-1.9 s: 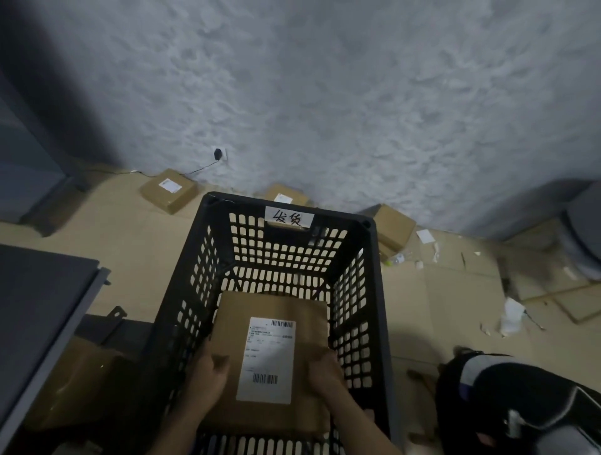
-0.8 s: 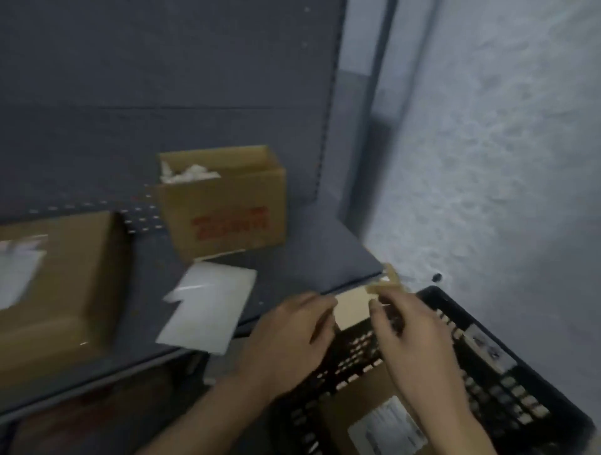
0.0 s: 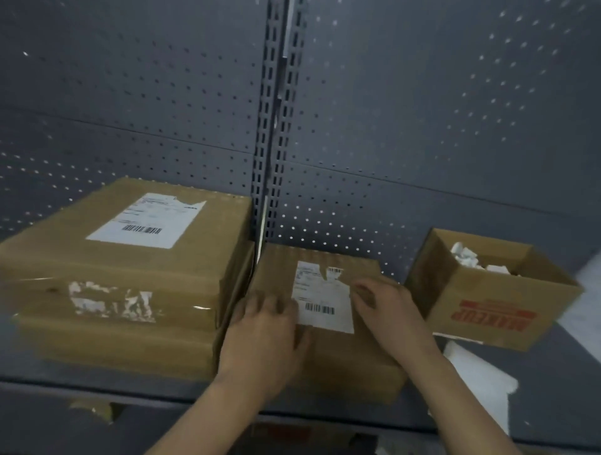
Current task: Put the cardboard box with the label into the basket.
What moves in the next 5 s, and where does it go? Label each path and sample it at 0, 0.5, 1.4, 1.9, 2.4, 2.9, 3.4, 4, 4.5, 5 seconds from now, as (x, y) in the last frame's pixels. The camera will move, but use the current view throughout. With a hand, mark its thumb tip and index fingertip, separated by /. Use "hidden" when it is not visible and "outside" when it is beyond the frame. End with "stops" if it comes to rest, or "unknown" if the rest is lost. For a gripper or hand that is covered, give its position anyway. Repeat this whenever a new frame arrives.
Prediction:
torn white shipping label: (322, 297) (322, 297) (322, 297) (322, 297) (322, 297) (322, 297) (322, 297) (332, 303) stops
left hand: (309, 325)/(295, 308) (314, 304)/(302, 288) (314, 297)/(302, 275) stops
right hand: (353, 293)/(349, 286) (353, 266)/(353, 267) (354, 271)/(345, 270) (353, 270)/(342, 264) (349, 267)/(343, 259) (355, 267)/(345, 259) (346, 260)/(343, 258) (341, 270)/(332, 266) (338, 275)/(329, 263) (345, 269)/(341, 272)

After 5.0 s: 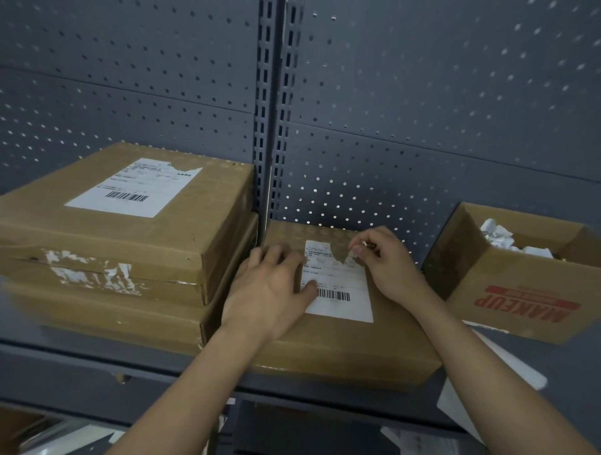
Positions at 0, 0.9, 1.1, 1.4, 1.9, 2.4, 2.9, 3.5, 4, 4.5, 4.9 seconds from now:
right hand: (353, 245)/(348, 248) (382, 223)/(376, 227) (354, 236)/(376, 231) (381, 243)/(365, 238) (380, 268)/(371, 270) (365, 276)/(361, 278) (372, 276)/(363, 279) (375, 273)/(362, 275) (377, 274)/(368, 277) (372, 271)/(361, 272) (376, 274)/(369, 280)

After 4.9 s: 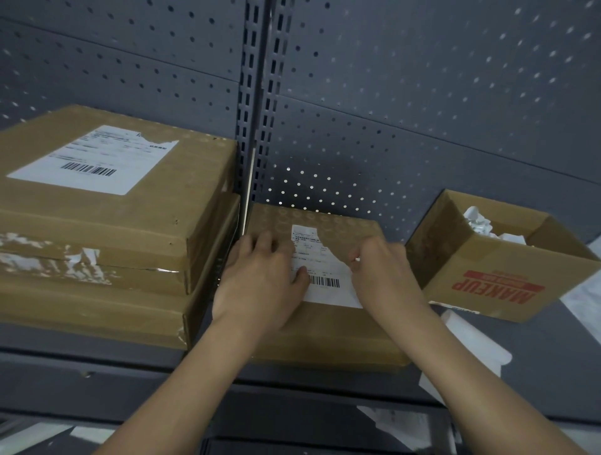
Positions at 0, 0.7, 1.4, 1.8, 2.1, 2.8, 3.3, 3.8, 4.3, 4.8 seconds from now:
right hand: (366, 259)/(358, 266) (362, 262)/(355, 267) (357, 268)/(355, 281) (353, 271)/(350, 262) (356, 266)/(349, 274) (371, 250)/(360, 253) (355, 307)/(351, 302) (348, 298)/(340, 299) (347, 296)/(341, 293) (365, 298)/(366, 302)

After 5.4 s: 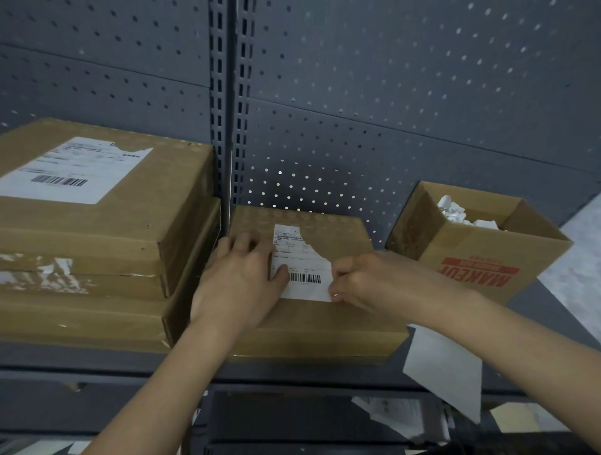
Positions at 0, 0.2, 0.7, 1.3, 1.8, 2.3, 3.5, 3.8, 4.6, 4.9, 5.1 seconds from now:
torn white shipping label: (301, 265) (301, 265) (301, 266) (302, 265) (301, 265) (300, 265) (295, 262) (298, 262) (286, 258) stops
left hand: (287, 261)/(274, 242) (286, 261)/(275, 241) (286, 262)/(274, 241) (286, 261)/(273, 242) (285, 262)/(273, 242) (286, 261)/(273, 242) (284, 258)/(274, 240) (267, 255)/(276, 236) (248, 258)/(264, 223) stops
right hand: (331, 290)/(320, 288) (331, 286)/(326, 289) (329, 291)/(323, 288) (333, 299)/(325, 300) (326, 283)/(324, 282) (336, 298)/(334, 300) (309, 268)/(309, 273) (320, 271)/(300, 259) (288, 246)/(287, 259) (299, 258)/(284, 256) (289, 293)/(274, 258)

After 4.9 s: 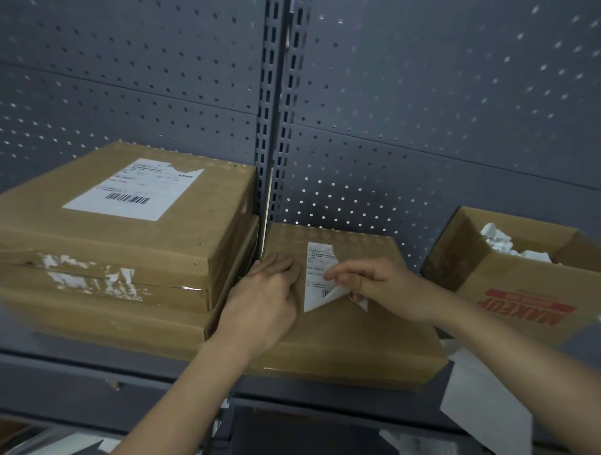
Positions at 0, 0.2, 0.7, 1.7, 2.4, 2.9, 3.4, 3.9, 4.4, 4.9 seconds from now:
torn white shipping label: (321, 278) (321, 277) (319, 273) (329, 262) (336, 240) (338, 235) (344, 236) (340, 242) (332, 251) (343, 245)
left hand: (286, 276)/(300, 243) (285, 277)/(300, 242) (286, 276)/(303, 242) (288, 275)/(302, 243) (295, 272)/(303, 243) (298, 271)/(303, 240) (302, 270)/(304, 241) stops
right hand: (335, 281)/(320, 278) (324, 315)/(309, 279) (319, 269)/(323, 280) (332, 243)/(334, 255) (351, 212)/(342, 228) (364, 209)/(349, 213) (355, 209)/(341, 213) (340, 193)/(326, 213) (323, 256)/(317, 231) (350, 238)/(340, 239)

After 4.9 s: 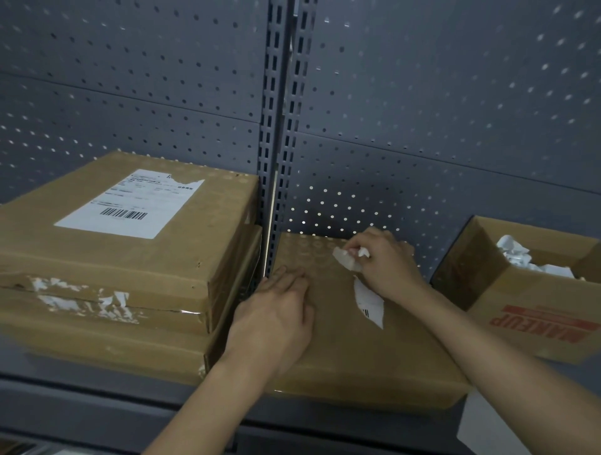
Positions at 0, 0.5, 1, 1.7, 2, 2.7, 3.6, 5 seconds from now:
torn white shipping label: (350, 257) (397, 258) (391, 277) (373, 282) (375, 280) (388, 273) (387, 268) (369, 279)
left hand: (310, 289)/(310, 258) (315, 291)/(314, 263) (319, 291)/(315, 266) (320, 290)/(314, 267) (321, 290)/(313, 269) (319, 291)/(312, 270) stops
right hand: (357, 250)/(347, 251) (363, 263)/(395, 262) (372, 278)/(366, 277) (371, 279)/(371, 279) (374, 279)/(375, 280) (370, 275)/(380, 277) (373, 268)/(381, 271) (367, 280)/(365, 281)

